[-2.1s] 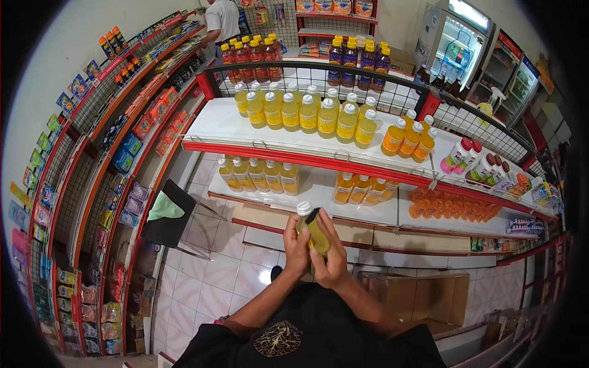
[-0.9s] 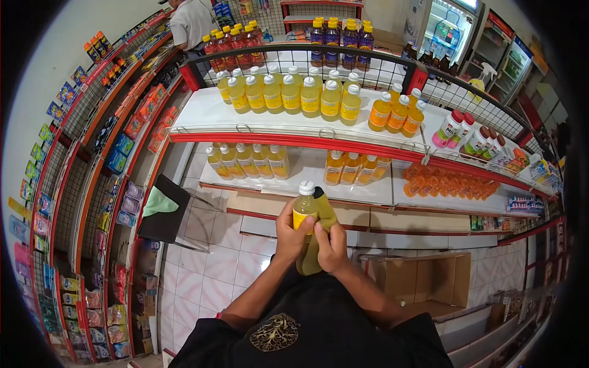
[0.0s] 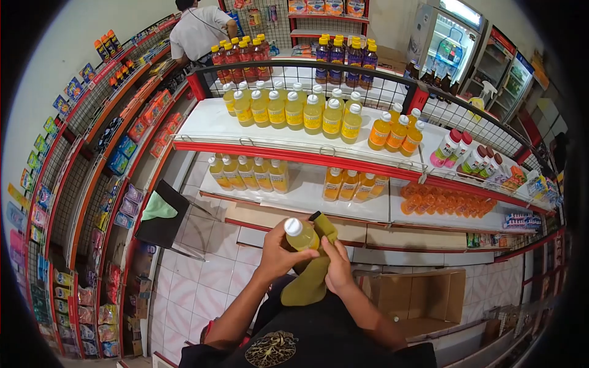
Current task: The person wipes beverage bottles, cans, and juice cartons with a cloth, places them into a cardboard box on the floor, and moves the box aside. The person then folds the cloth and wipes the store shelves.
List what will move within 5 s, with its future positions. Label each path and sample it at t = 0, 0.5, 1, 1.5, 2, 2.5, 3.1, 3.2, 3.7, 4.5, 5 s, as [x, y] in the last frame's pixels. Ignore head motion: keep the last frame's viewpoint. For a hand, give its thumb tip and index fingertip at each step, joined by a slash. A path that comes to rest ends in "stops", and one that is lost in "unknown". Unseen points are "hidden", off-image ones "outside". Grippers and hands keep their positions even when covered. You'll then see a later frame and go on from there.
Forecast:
olive green cloth with black trim: [313, 265] [322, 252] [318, 258] [335, 243] [315, 255] [335, 271] [310, 230] [308, 233] [295, 228] [268, 208] [243, 224]
yellow drink bottle with white cap: [302, 237] [300, 230] [306, 233] [311, 253] [305, 262] [306, 258] [287, 221] [284, 221] [261, 203] [220, 176] [198, 167]
left hand: [317, 254]/[305, 220] [315, 243]/[302, 217] [304, 237]/[302, 220] [309, 252]/[317, 242] [310, 254]/[319, 264] [324, 272]/[318, 255] [303, 229]/[297, 215] [294, 228]/[289, 214] [280, 220]/[277, 201] [245, 194]/[250, 184] [226, 187]/[233, 179]
right hand: [326, 238]/[317, 231] [324, 245]/[323, 231] [321, 231]/[316, 222] [348, 226]/[338, 221] [314, 247]/[313, 246] [327, 240]/[330, 248] [313, 233]/[313, 217] [310, 235]/[310, 220] [300, 227]/[302, 212] [267, 210]/[274, 194] [248, 200]/[251, 194]

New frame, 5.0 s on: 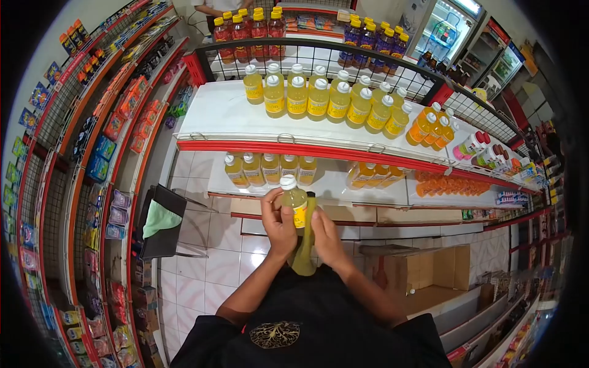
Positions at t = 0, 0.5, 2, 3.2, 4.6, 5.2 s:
olive green cloth with black trim: [306, 241] [313, 217] [313, 243] [399, 254] [437, 251] [448, 282]
yellow drink bottle with white cap: [294, 204] [299, 204] [251, 96] stops
yellow drink bottle with white cap: [412, 292] [412, 292] [412, 292] [412, 292] [453, 275] [449, 268]
left hand: [289, 205]/[289, 191] [309, 211]/[300, 190] [254, 115]/[245, 105] [393, 258]/[390, 254] [440, 242]/[434, 238] [448, 281]/[449, 266]
right hand: [312, 215]/[305, 204] [317, 210]/[314, 198] [328, 228]/[320, 229] [429, 270]/[426, 267] [461, 275]/[458, 277] [461, 269]/[457, 264]

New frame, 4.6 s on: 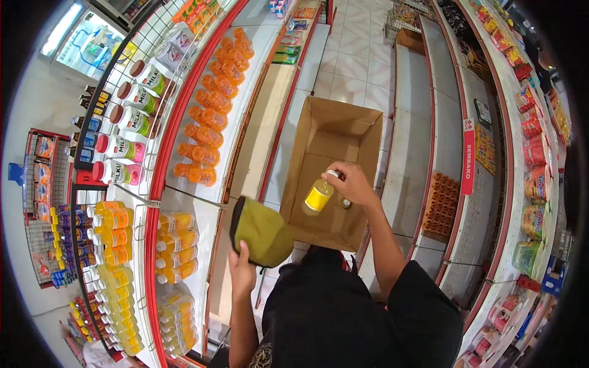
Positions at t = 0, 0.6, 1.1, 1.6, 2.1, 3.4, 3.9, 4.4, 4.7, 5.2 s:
olive green cloth with black trim: [261, 232] [310, 240] [304, 240] [288, 235] [274, 220] [186, 338] [208, 359] [198, 354] [181, 356] [180, 366]
yellow drink bottle with white cap: [319, 194] [288, 231] [279, 227] [268, 231] [274, 239] [182, 330] [177, 355] [178, 364] [179, 362] [181, 354]
left hand: [241, 241]/[242, 229] [302, 249]/[289, 224] [293, 234]/[279, 215] [274, 232]/[257, 220] [280, 247]/[274, 232] [179, 341]/[177, 325] [177, 360]/[168, 350] outside/[165, 356] [176, 367]/[168, 354] [180, 359]/[175, 349]
right hand: [327, 176]/[332, 175] [299, 208]/[293, 202] [303, 229]/[295, 223] [286, 236]/[284, 227] [289, 227]/[286, 213] [200, 345]/[179, 339] [195, 353]/[190, 345] [189, 351]/[190, 346] [185, 360]/[180, 351] [182, 367]/[166, 357]

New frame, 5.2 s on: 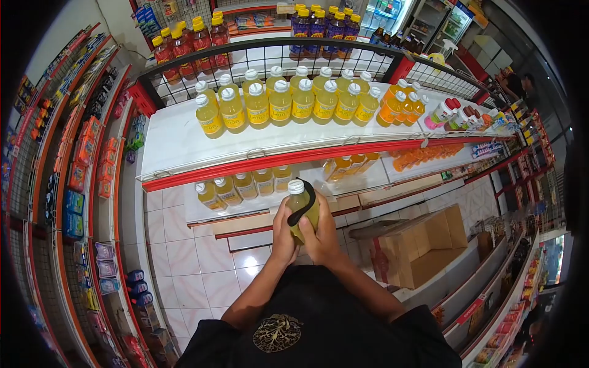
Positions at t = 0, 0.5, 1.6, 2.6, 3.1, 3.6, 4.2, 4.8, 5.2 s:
olive green cloth with black trim: [306, 213] [306, 233] [305, 253] [319, 234] [309, 223] [306, 261] [326, 217] [311, 235] [330, 261]
yellow drink bottle with white cap: [299, 206] [298, 227] [303, 217] [279, 219] [282, 213] [300, 226] [287, 222] [306, 233] [325, 266]
left hand: [290, 207]/[296, 195] [287, 210]/[299, 201] [307, 225]/[303, 201] [270, 218]/[275, 197] [289, 209]/[277, 198] [316, 239]/[295, 210] [280, 226]/[285, 202] [295, 242]/[299, 211] [300, 256]/[326, 243]
right hand: [303, 218]/[311, 188] [309, 209]/[303, 205] [311, 231]/[304, 216] [328, 227]/[326, 213] [305, 235]/[310, 208] [320, 210]/[305, 215] [342, 211]/[332, 204] [307, 232]/[307, 209] [321, 255]/[314, 241]

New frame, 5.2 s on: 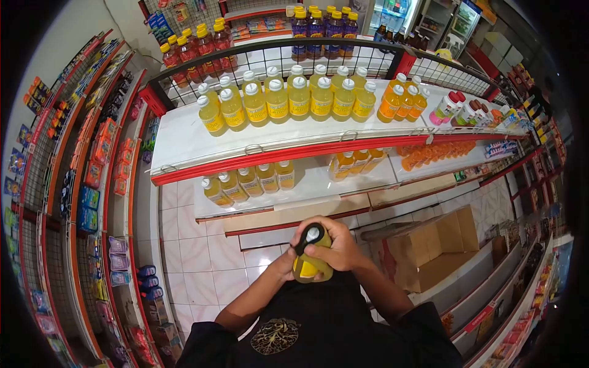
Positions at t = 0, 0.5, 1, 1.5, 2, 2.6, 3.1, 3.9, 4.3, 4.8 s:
olive green cloth with black trim: [316, 252] [350, 243] [385, 249] [325, 255] [297, 248] [267, 248] [303, 252] [325, 244] [375, 240] [441, 260]
yellow drink bottle with white cap: [310, 257] [344, 256] [367, 230] [358, 226] [273, 237] [170, 112] [187, 110] [192, 99] stops
left hand: [289, 247]/[320, 237] [358, 258]/[355, 255] [375, 235]/[362, 224] [363, 230]/[340, 213] [291, 247]/[271, 218] [184, 118]/[168, 107] [197, 123]/[185, 104] [181, 177]/[181, 168] [366, 242]/[369, 230] [432, 260]/[433, 257]
right hand: [305, 245]/[300, 231] [344, 233]/[349, 230] [380, 214]/[368, 209] [360, 206]/[344, 204] [286, 212]/[283, 217] [277, 225]/[271, 230] [317, 232]/[312, 234] [334, 228]/[327, 230] [382, 226]/[379, 223] [451, 256]/[447, 253]

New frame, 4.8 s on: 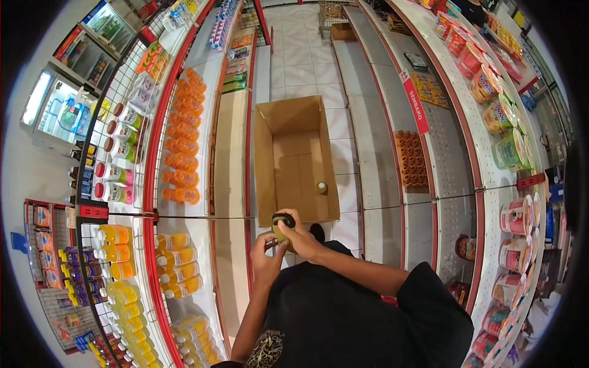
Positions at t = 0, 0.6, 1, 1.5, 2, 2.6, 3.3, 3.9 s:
olive green cloth with black trim: [283, 230] [306, 200] [309, 196] [349, 225] [355, 277] [367, 230] [276, 222] [242, 315]
yellow drink bottle with white cap: [321, 189] [321, 189] [321, 189] [321, 189] [322, 192] [303, 179] hidden hidden
left hand: [281, 242]/[278, 237] [284, 191]/[280, 186] [303, 191]/[299, 177] [312, 181]/[311, 176] [324, 194]/[324, 184] [305, 175]/[303, 174] [279, 214]/[273, 204] [232, 302]/[236, 289]
right hand: [278, 224]/[278, 215] [316, 198]/[315, 189] [322, 196]/[326, 182] [356, 235]/[361, 234] [359, 283]/[363, 282] [372, 241]/[377, 237] [288, 215]/[283, 187] [237, 313]/[227, 301]

